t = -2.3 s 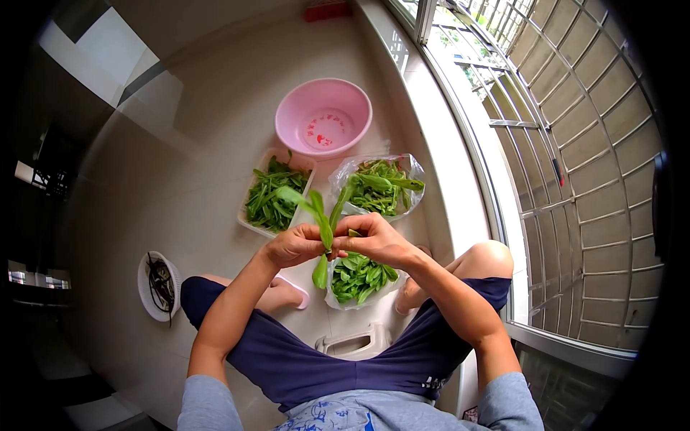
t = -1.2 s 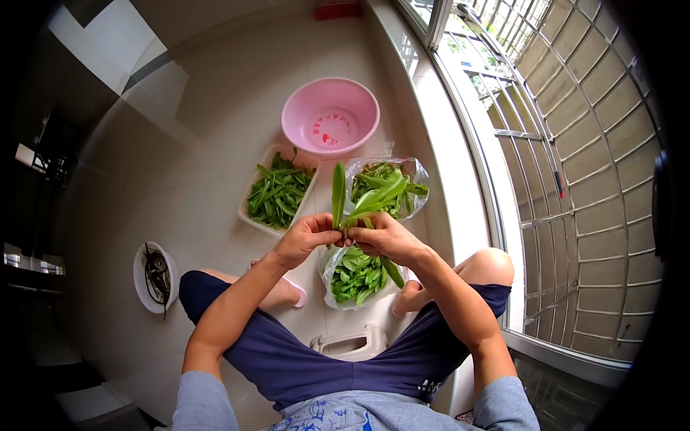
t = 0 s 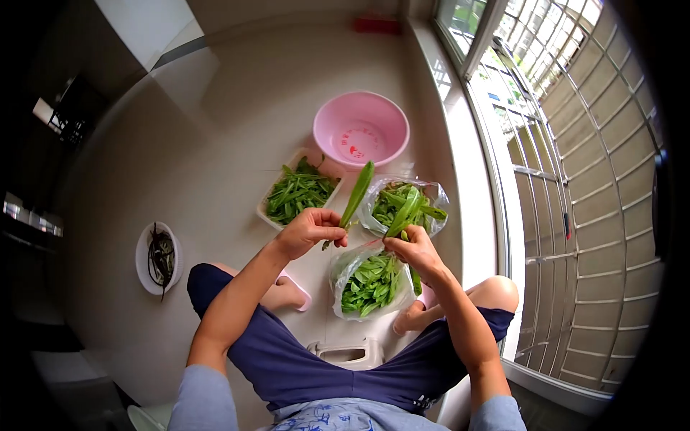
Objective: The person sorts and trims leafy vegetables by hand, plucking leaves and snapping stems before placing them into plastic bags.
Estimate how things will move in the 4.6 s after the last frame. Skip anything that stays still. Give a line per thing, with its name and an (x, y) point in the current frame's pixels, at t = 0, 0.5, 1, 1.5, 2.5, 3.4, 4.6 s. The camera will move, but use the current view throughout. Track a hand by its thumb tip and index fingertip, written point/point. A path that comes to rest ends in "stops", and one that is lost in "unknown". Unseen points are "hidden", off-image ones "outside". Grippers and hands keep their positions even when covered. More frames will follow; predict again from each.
green leafy vegetable sprig: (355, 198) (233, 175) (275, 195) (265, 221) (284, 231) hidden hidden
left hand: (341, 234)/(345, 230) (233, 201)/(238, 199) (263, 224)/(272, 221) (263, 233)/(265, 229) (281, 240)/(280, 233) (334, 213)/(334, 210) (343, 274)/(360, 251)
right hand: (386, 242)/(387, 244) (295, 182)/(295, 184) (282, 202)/(276, 198) (299, 194)/(298, 192) (312, 198)/(309, 197) (417, 245)/(412, 242) (400, 284)/(389, 283)

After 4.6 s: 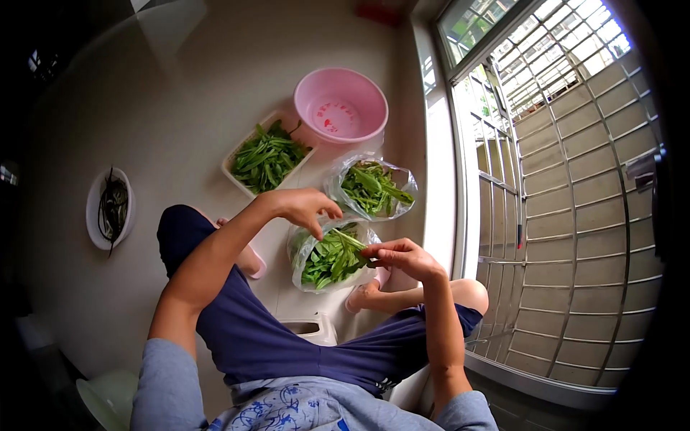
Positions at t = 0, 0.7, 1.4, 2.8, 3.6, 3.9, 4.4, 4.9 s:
green leafy vegetable sprig: (353, 246) (360, 205) (363, 228) (367, 246) (373, 239) (368, 231) (369, 229) (379, 215)
left hand: (321, 238)/(339, 217) (353, 189)/(356, 194) (359, 210)/(361, 217) (363, 229)/(364, 232) (362, 225)/(365, 228) (360, 220)/(362, 222) (363, 222)/(365, 224) (360, 202)/(362, 204)
right hand: (380, 253)/(365, 252) (390, 190)/(377, 189) (378, 219)/(373, 215) (378, 238)/(379, 243) (386, 223)/(381, 232) (382, 226)/(377, 231) (373, 230)/(375, 237) (375, 230)/(372, 235)

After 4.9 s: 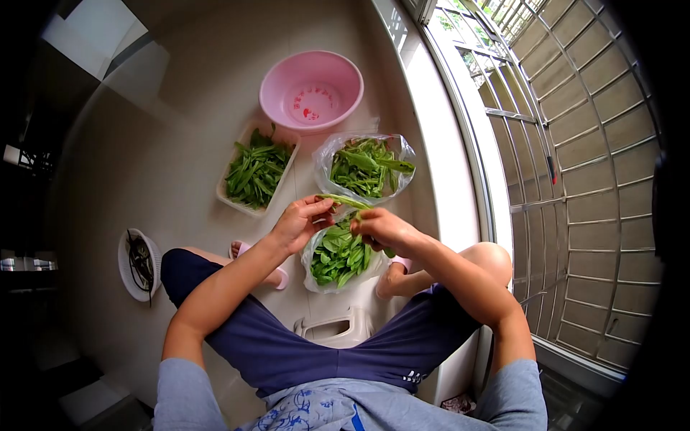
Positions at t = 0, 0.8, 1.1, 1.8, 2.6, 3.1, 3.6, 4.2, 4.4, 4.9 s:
green leafy vegetable sprig: (354, 209) (384, 189) (336, 186) hidden hidden hidden hidden hidden hidden hidden
green leafy vegetable sprig: hidden hidden hidden hidden hidden (340, 256) (326, 223) (322, 198) (331, 200) (330, 199)
left hand: (327, 201)/(332, 202) (310, 154)/(316, 153) (256, 148)/(266, 144) (165, 150)/(173, 142) (208, 137)/(232, 141) (286, 194)/(294, 189) (327, 240)/(346, 217) (320, 211)/(328, 203) (323, 210)/(329, 203) (328, 214)/(329, 204)
right hand: (353, 228)/(353, 233) (385, 162)/(374, 165) (352, 139)/(321, 162) (262, 147)/(264, 147) (362, 258)/(362, 256) (363, 253)/(364, 253) (367, 222)/(352, 228) (389, 189)/(380, 197) (392, 170)/(389, 164) (352, 211)/(350, 205)

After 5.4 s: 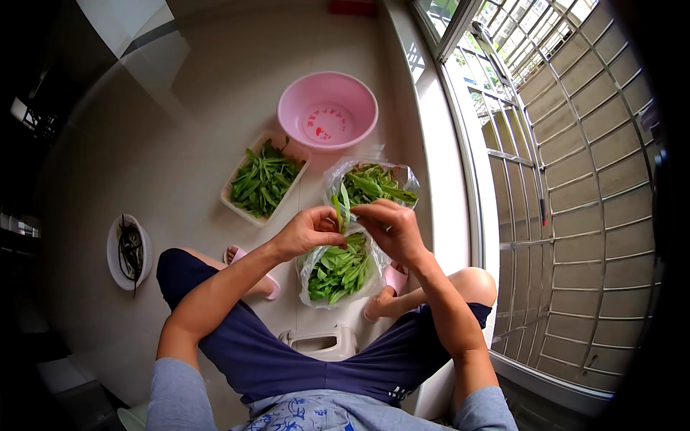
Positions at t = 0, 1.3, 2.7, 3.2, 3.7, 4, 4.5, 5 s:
green leafy vegetable sprig: (343, 213) (349, 226) hidden hidden hidden hidden hidden hidden
green leafy vegetable sprig: hidden hidden hidden hidden (346, 273) (344, 281) (352, 288) (343, 277)
left hand: (342, 237)/(344, 228) (344, 240)/(347, 235) (196, 141)/(201, 136) (269, 145)/(277, 148) (289, 171)/(290, 169) (304, 230)/(303, 221) (339, 254)/(338, 252) (326, 250)/(323, 248)
right hand: (366, 220)/(360, 211) (388, 200)/(383, 197) (316, 200)/(313, 201) (350, 276)/(350, 277) (355, 273)/(360, 275) (360, 278)/(355, 273) (364, 293)/(356, 287) (366, 285)/(358, 271)

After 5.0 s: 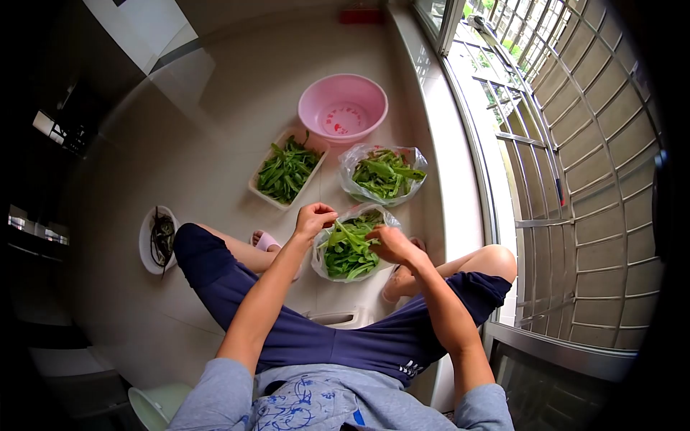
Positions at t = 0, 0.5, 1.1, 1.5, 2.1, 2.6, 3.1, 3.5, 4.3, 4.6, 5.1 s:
green leafy vegetable sprig: (353, 239) (357, 245) (358, 261) (352, 271) (347, 268) (348, 258) (348, 253) (348, 248) (350, 241) (352, 250) (391, 223)
left hand: (337, 214)/(335, 213) (339, 214)/(342, 213) (340, 238)/(347, 239) (338, 244)/(344, 244) (330, 242)/(336, 240) (330, 238)/(331, 234) (334, 237)/(334, 235) (334, 234)/(335, 231) (328, 230)/(330, 225) (331, 229)/(332, 224) (324, 218)/(329, 216)
right hand: (373, 245)/(367, 234) (362, 240)/(359, 242) (363, 249)/(359, 251) (360, 255)/(352, 254) (353, 252)/(347, 248) (365, 223)/(364, 220) (356, 250)/(353, 245) (354, 242)/(352, 247) (358, 237)/(355, 243) (351, 240)/(355, 246) (392, 199)/(394, 204)

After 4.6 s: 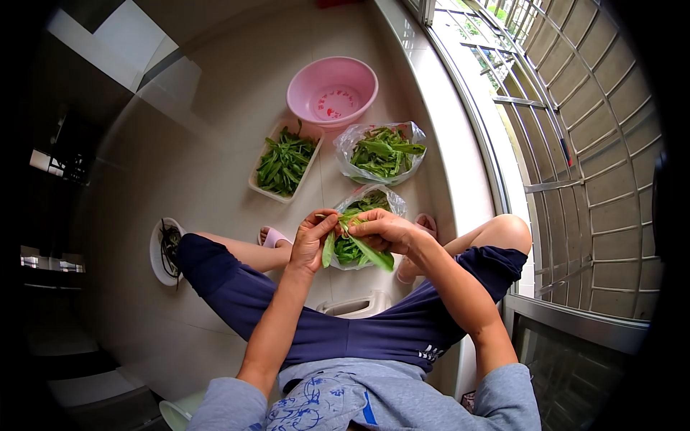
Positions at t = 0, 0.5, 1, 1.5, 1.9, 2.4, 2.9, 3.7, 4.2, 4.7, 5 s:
green leafy vegetable sprig: (354, 237) (392, 203) (391, 206) (403, 182) (375, 191) (292, 155) hidden hidden hidden hidden hidden
green leafy vegetable sprig: hidden hidden hidden hidden hidden hidden hidden (355, 228) (353, 222) (338, 188) (318, 205)
left hand: (330, 217)/(331, 212) (322, 207)/(327, 204) (327, 209)/(333, 203) (347, 161)/(350, 165) (270, 154)/(283, 162) (180, 143)/(189, 140) (222, 144)/(225, 142) (305, 180)/(300, 173) (336, 229)/(348, 210) (331, 192)/(338, 176) (312, 170)/(320, 167)
right hand: (351, 227)/(357, 233) (390, 178)/(393, 182) (386, 182)/(388, 185) (407, 167)/(406, 169) (379, 170)/(373, 166) (291, 133)/(290, 143) (341, 180)/(339, 177) (356, 227)/(357, 227) (364, 213)/(360, 211) (358, 171)/(359, 176) (353, 161)/(342, 176)

